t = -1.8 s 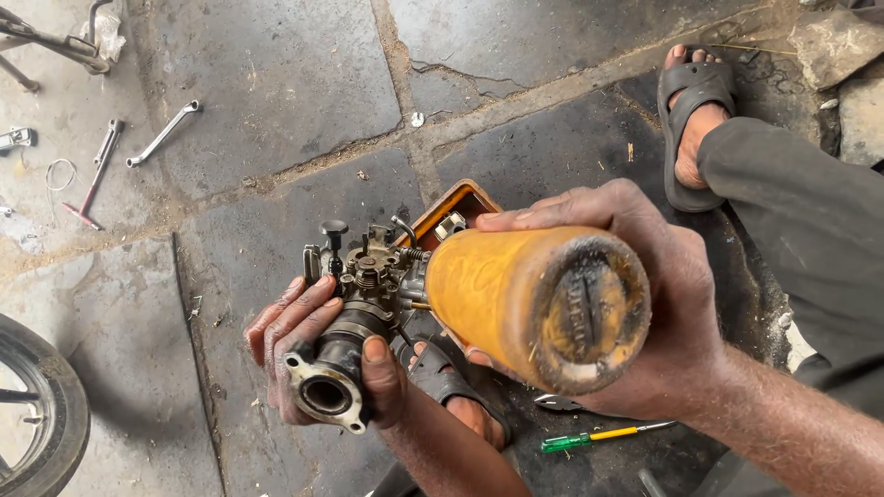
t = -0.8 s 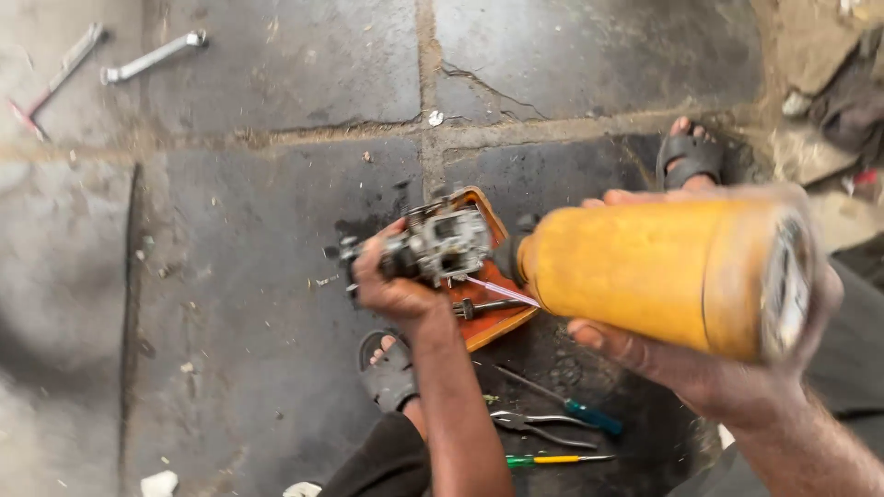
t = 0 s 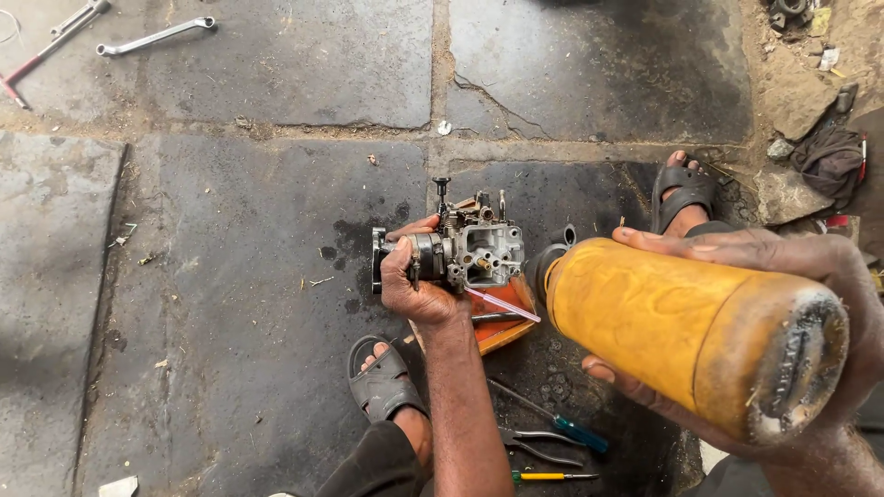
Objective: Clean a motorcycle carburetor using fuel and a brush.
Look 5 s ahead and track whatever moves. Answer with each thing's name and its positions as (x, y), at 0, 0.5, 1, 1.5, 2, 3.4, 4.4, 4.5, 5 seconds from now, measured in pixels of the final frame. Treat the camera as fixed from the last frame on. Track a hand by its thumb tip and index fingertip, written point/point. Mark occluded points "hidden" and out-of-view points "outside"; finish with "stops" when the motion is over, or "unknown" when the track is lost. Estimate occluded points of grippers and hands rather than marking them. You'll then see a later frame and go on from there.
metal motorcycle carburetor: (459, 253) (465, 249) (472, 245) (474, 244) (472, 242) (446, 249) (402, 257) stops
yellow plastic squeeze bottle: (687, 327) (612, 255) (596, 249) (596, 238) (600, 237) (588, 254) (548, 322) stops
purple toothbrush: (501, 304) (501, 304) (501, 304) (501, 304) (501, 304) (501, 304) (501, 304) (501, 304) (504, 285)
left hand: (400, 248)/(419, 226) (414, 240)/(429, 222) (424, 232)/(431, 223) (430, 231)/(441, 220) (430, 231)/(435, 218) (395, 230)/(415, 222) (331, 247)/(366, 234) (327, 247)/(363, 234) (349, 238)/(369, 225)
right hand: (601, 348)/(715, 239) (577, 312)/(635, 198) (566, 292)/(627, 209) (569, 284)/(625, 183) (565, 289)/(623, 190) (549, 291)/(634, 187) (561, 304)/(570, 288) (526, 290)/(535, 277) (552, 299)/(535, 274)

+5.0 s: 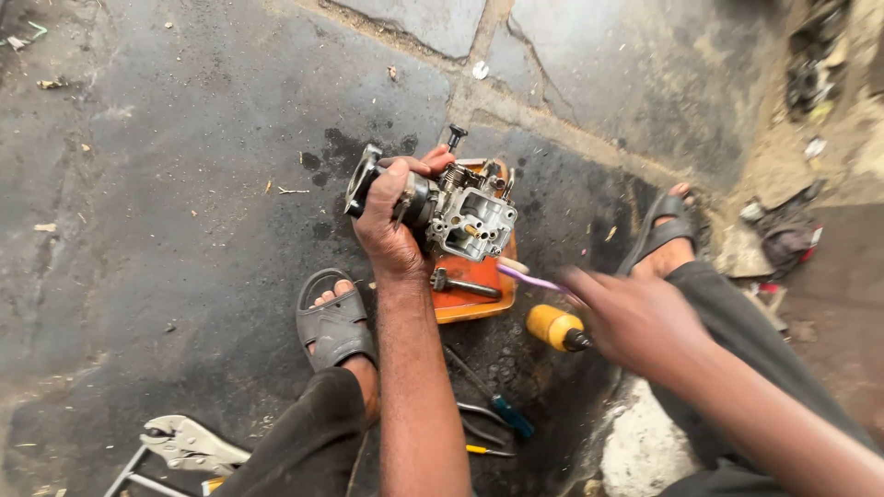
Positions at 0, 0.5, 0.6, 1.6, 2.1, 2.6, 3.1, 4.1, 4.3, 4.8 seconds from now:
metal motorcycle carburetor: (449, 210) (505, 202) (493, 207) (477, 211) (493, 209) (506, 215) (506, 211) (491, 214) (484, 230) (474, 236)
purple toothbrush: (539, 282) (547, 259) (534, 271) (515, 269) (537, 271) (553, 258) (545, 262) (540, 247) (538, 263) (551, 262)
left hand: (398, 171)/(419, 162) (469, 177)/(479, 171) (460, 180)/(469, 172) (450, 179)/(460, 171) (455, 182)/(465, 174) (472, 182)/(484, 173) (471, 188)/(481, 177) (458, 195)/(471, 179) (460, 195)/(473, 182) (450, 192)/(468, 190)
right hand: (575, 309)/(564, 278) (561, 273)/(585, 290) (552, 274)/(568, 293) (531, 268)/(556, 286) (557, 265)/(585, 275) (565, 274)/(603, 287) (560, 273)/(588, 285) (563, 304)/(552, 244) (574, 325)/(551, 253) (588, 319)/(558, 251)

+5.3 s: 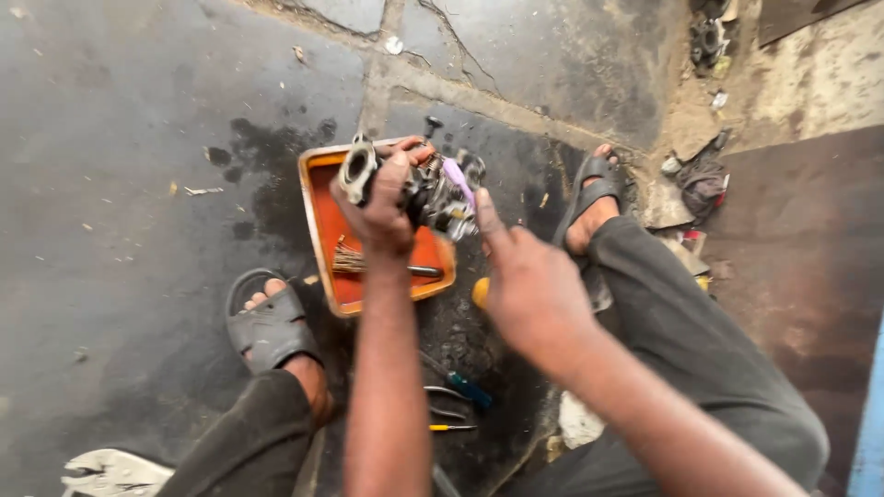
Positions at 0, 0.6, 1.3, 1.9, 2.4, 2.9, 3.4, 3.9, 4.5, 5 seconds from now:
metal motorcycle carburetor: (425, 191) (428, 179) (416, 183) (420, 211) (403, 191) (460, 251) (479, 268) (512, 262) (532, 173) (502, 176)
purple toothbrush: (470, 197) (444, 235) (475, 226) (470, 255) (472, 237) (472, 271) (511, 279) (510, 174) (628, 160) (611, 175)
left hand: (394, 160)/(404, 152) (390, 162)/(389, 145) (382, 167)/(392, 152) (390, 185)/(399, 172) (356, 159)/(368, 154) (477, 186)/(471, 202) (501, 206)/(495, 221) (511, 190)/(499, 178) (504, 218)/(472, 120) (455, 155)/(456, 113)
right hand: (490, 273)/(477, 198) (464, 298)/(467, 216) (499, 300)/(489, 234) (503, 291)/(474, 253) (498, 295)/(487, 239) (529, 279)/(529, 249) (529, 293)/(526, 283) (493, 231)/(497, 178) (602, 116)/(584, 159) (585, 151)/(562, 176)

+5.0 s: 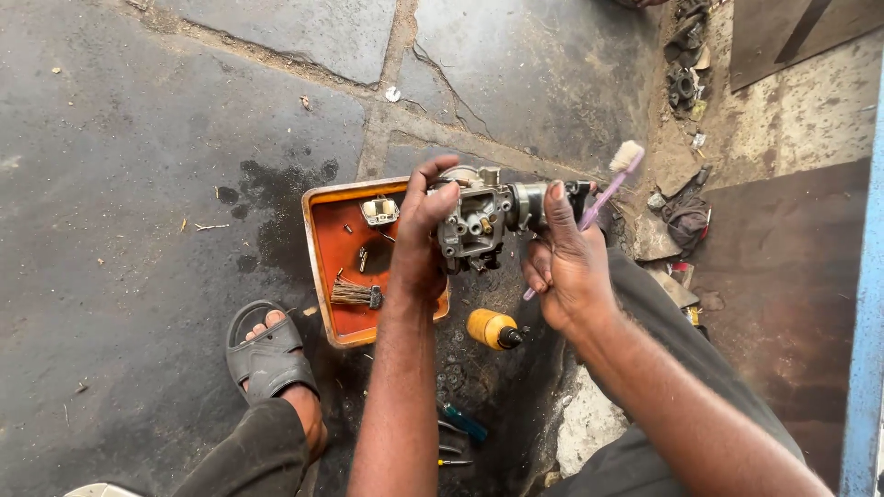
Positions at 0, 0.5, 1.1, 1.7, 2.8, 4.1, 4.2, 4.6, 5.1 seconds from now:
metal motorcycle carburetor: (490, 214) (464, 216) (472, 223) (346, 210) (439, 238) (442, 231) (448, 228) (448, 222) (437, 211)
purple toothbrush: (591, 214) (564, 196) (504, 245) (430, 255) (479, 243) (460, 275) (470, 278) (469, 264) (462, 260)
left hand: (447, 195)/(449, 157) (441, 192)/(431, 172) (454, 205)/(443, 181) (317, 199)/(295, 185) (420, 212)/(409, 188) (422, 214)/(413, 191) (421, 211)/(412, 186) (421, 209)/(413, 183) (422, 206)/(396, 186)
right hand: (565, 192)/(547, 214) (587, 223)/(579, 194) (515, 278)/(498, 255) (439, 279)/(425, 250) (495, 271)/(476, 242) (466, 287)/(460, 279) (468, 284)/(460, 282) (482, 293)/(477, 262) (471, 302)/(471, 244)

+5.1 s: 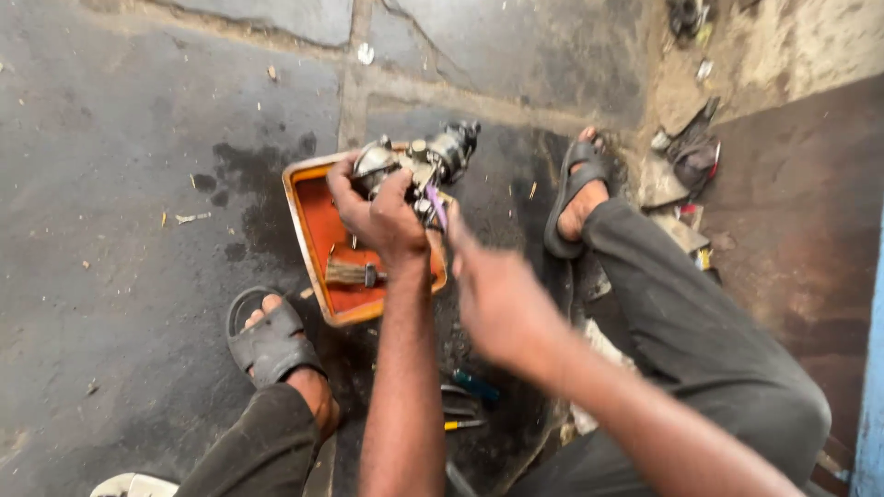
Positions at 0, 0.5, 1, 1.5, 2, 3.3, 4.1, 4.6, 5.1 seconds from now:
metal motorcycle carburetor: (414, 168) (412, 168) (401, 156) (385, 141) (405, 157) (443, 135) (416, 133) (402, 139) (449, 174)
purple toothbrush: (443, 218) (417, 210) (423, 225) (431, 198) (451, 228) (424, 199) (448, 215) (460, 246) (496, 193)
left hand: (398, 165)/(368, 147) (380, 173)/(376, 166) (368, 174)/(344, 154) (353, 168)/(322, 148) (365, 160)/(346, 141) (393, 151)/(397, 143) (375, 166)/(366, 148) (369, 159)/(332, 125) (417, 163)/(405, 134)
right hand: (456, 261)/(452, 200) (454, 284)/(434, 208) (468, 300)/(447, 229) (463, 276)/(435, 209) (475, 252)/(448, 219) (462, 285)/(445, 217) (460, 268)/(452, 213) (487, 295)/(475, 228) (548, 240)/(496, 188)

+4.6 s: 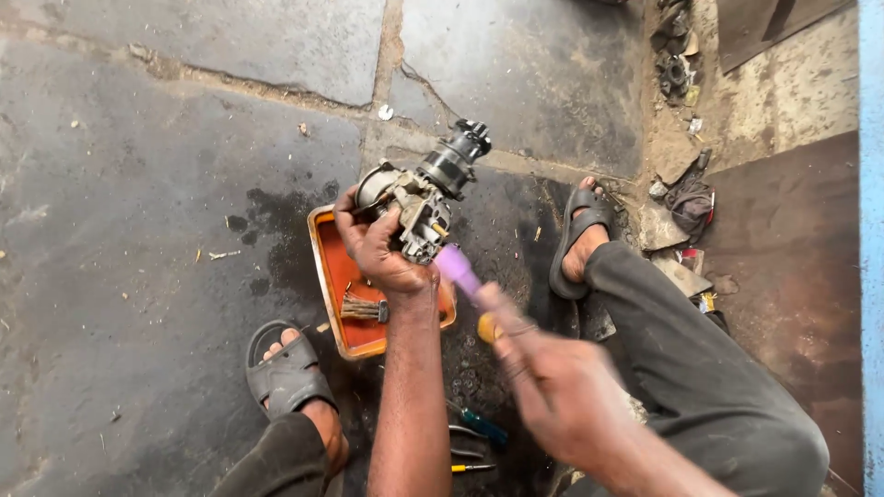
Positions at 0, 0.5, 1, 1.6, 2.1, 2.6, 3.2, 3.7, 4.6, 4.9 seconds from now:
metal motorcycle carburetor: (421, 196) (463, 225) (455, 234) (459, 235) (442, 212) (438, 201) (448, 214) (438, 202) (422, 206) (413, 208)
purple toothbrush: (472, 287) (505, 241) (493, 246) (483, 249) (476, 294) (488, 297) (479, 278) (462, 268) (454, 283) (448, 310)
left hand: (393, 213)/(361, 185) (434, 216)/(424, 191) (431, 216)/(422, 196) (411, 217)/(424, 205) (413, 224)/(389, 199) (413, 224)/(373, 194) (420, 226)/(392, 188) (409, 224)/(379, 190) (387, 215)/(368, 201) (378, 225)/(356, 204)
right hand: (498, 332)/(486, 271) (554, 282)/(505, 236) (538, 301)/(497, 245) (514, 312)/(498, 241) (492, 313)/(479, 266) (517, 336)/(499, 300) (500, 311)/(482, 272) (472, 315)/(463, 275) (468, 333)/(461, 289) (465, 331)/(456, 309)

